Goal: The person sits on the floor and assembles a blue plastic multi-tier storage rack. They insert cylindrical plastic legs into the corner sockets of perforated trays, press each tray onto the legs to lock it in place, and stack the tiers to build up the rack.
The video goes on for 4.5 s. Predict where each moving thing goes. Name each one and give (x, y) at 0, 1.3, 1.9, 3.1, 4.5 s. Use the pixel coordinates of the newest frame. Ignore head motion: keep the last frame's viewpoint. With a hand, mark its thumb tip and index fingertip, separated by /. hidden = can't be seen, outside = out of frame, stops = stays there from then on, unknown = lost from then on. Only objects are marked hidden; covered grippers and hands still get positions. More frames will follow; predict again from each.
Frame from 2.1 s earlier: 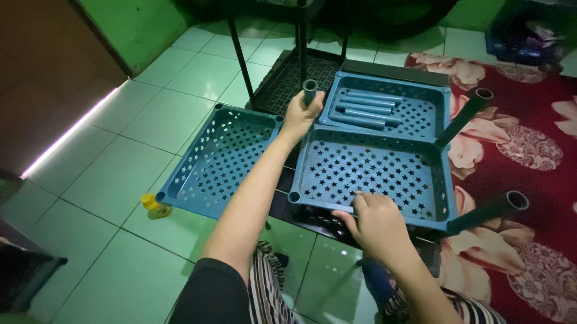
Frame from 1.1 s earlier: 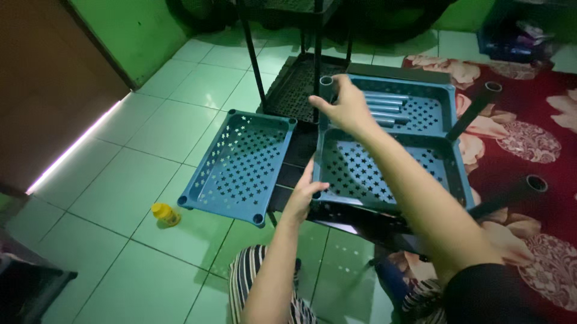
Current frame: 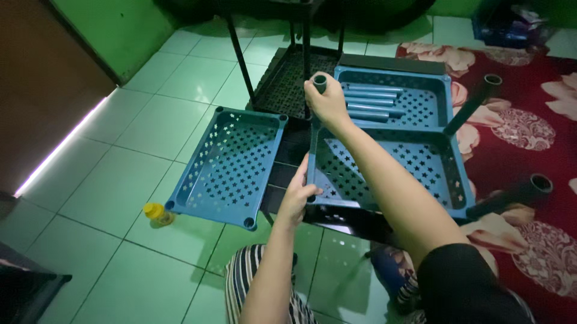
blue plastic tube leg: (368, 116) hidden (360, 113) (362, 158) (322, 178)
left hand: (318, 191)/(313, 151) (318, 192)/(313, 154) (319, 192)/(315, 154) (313, 203)/(307, 176) (322, 208)/(314, 186)
right hand: (305, 82)/(309, 90) (314, 78)/(319, 68) (380, 117)/(381, 111) (388, 141)/(386, 127) (321, 171)/(322, 153)

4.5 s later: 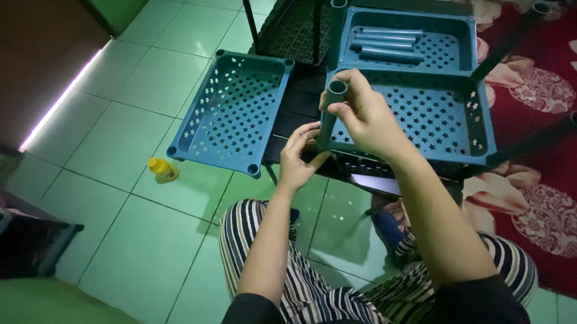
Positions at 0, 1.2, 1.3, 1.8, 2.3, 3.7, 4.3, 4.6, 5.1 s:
left hand: (328, 154)/(321, 131) (329, 154)/(322, 139) (330, 155)/(322, 138) (330, 155)/(317, 136) (332, 155)/(322, 139) (338, 111)/(328, 116) (329, 114)/(328, 124) (332, 115)/(330, 123) (338, 119)/(333, 128)
right hand: (330, 108)/(331, 88) (307, 99)/(314, 111) (306, 101)/(313, 112) (306, 112)/(317, 102) (309, 108)/(315, 120) (360, 164)/(386, 157) (362, 162)/(388, 149) stops

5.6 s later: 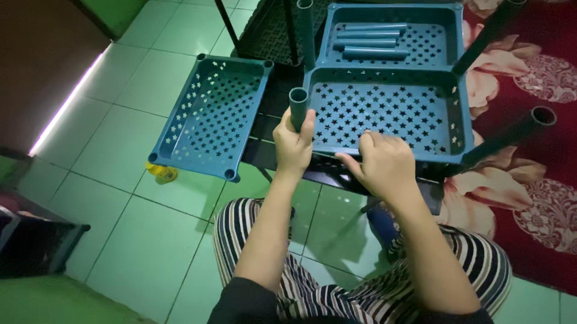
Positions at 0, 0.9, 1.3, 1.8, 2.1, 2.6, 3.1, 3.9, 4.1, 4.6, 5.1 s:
blue plastic tube leg: (299, 115) (294, 113) (290, 114) (288, 115) stops
left hand: (313, 112)/(311, 115) (308, 111)/(307, 121) (305, 110)/(304, 120) (302, 152)/(289, 125) (305, 150)/(285, 130) (299, 149)/(281, 131) (307, 143)/(279, 116) (315, 140)/(299, 117) stops
right hand: (338, 157)/(367, 151) (338, 157)/(367, 153) (337, 157)/(365, 153) (438, 159)/(455, 149) (463, 153)/(476, 140) (452, 157)/(463, 145) (381, 127)/(390, 122) (291, 6)/(298, 22) (291, 10)/(295, 24) (287, 8)/(295, 20) (267, 98)/(274, 91)

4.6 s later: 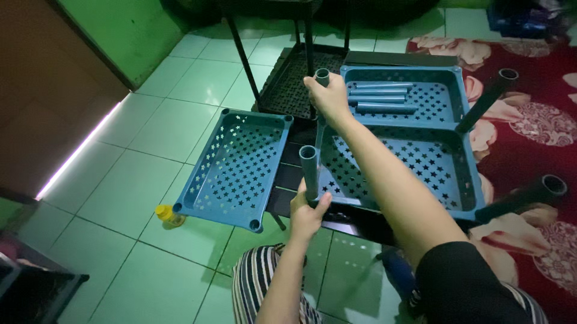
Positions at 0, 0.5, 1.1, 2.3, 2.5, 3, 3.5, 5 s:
blue plastic tube leg: (518, 201) (518, 201) (518, 201) (518, 201) (506, 198) (504, 206) (506, 205) (506, 211)
left hand: (330, 194)/(314, 170) (329, 195)/(313, 172) (329, 194)/(313, 176) (410, 238)/(408, 213) (422, 224)/(423, 202) (418, 220)/(412, 208) (423, 221)/(416, 209) (423, 221)/(415, 208)
right hand: (306, 80)/(312, 89) (295, 163)/(301, 155) (290, 156)/(297, 169) (512, 201)/(554, 186) (490, 191)/(503, 184) (487, 187)/(487, 198) (481, 192)/(486, 199) (576, 164)/(548, 165)

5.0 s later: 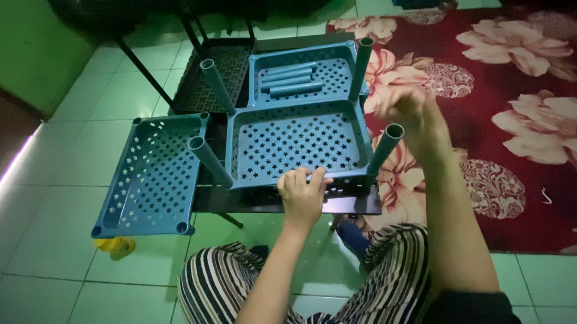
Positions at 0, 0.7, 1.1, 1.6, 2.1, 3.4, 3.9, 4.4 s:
blue perforated tray: (299, 145) (302, 138) (302, 137) (303, 138) (304, 135) (303, 139) (303, 133) (295, 148)
right hand: (412, 99)/(398, 105) (350, 53)/(359, 57) (350, 55)/(354, 64) (344, 67)/(352, 72) (349, 60)/(354, 69) (371, 138)/(375, 149) (374, 143)/(377, 155) (374, 137)/(378, 145)

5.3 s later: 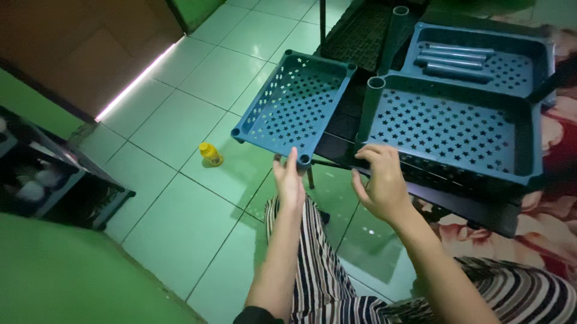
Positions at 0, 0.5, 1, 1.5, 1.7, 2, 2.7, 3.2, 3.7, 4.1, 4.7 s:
blue perforated tray: (296, 106) (213, 74) (482, 65) (533, 54) (517, 54) (505, 60) (503, 65) (506, 65) (500, 64) (503, 65) (509, 67)
blue plastic tube leg: (370, 110) (370, 110) (370, 110) (348, 121) (351, 124) (351, 129) (356, 130) (356, 130) (354, 133) (356, 122) (356, 122)
blue plastic tube leg: (557, 180) (557, 180) (557, 180) (557, 180) (557, 180) (557, 180) (557, 180) (557, 180) (557, 180) (557, 180) (569, 190)
left hand: (292, 150)/(285, 145) (204, 154)/(206, 149) (309, 104)/(339, 106) (355, 104)/(351, 83) (359, 106)/(354, 85) (360, 107)/(354, 85) (364, 109)/(360, 69) (362, 108)/(364, 70) (357, 109)/(356, 68) (484, 159)/(484, 140) (528, 116)/(550, 123)
right hand: (354, 170)/(361, 154) (356, 146)/(348, 130) (494, 111)/(497, 106) (535, 95)/(529, 88) (512, 94)/(510, 92) (507, 100)/(499, 96) (502, 112)/(490, 103) (500, 112)/(493, 105) (576, 149)/outside outside outside

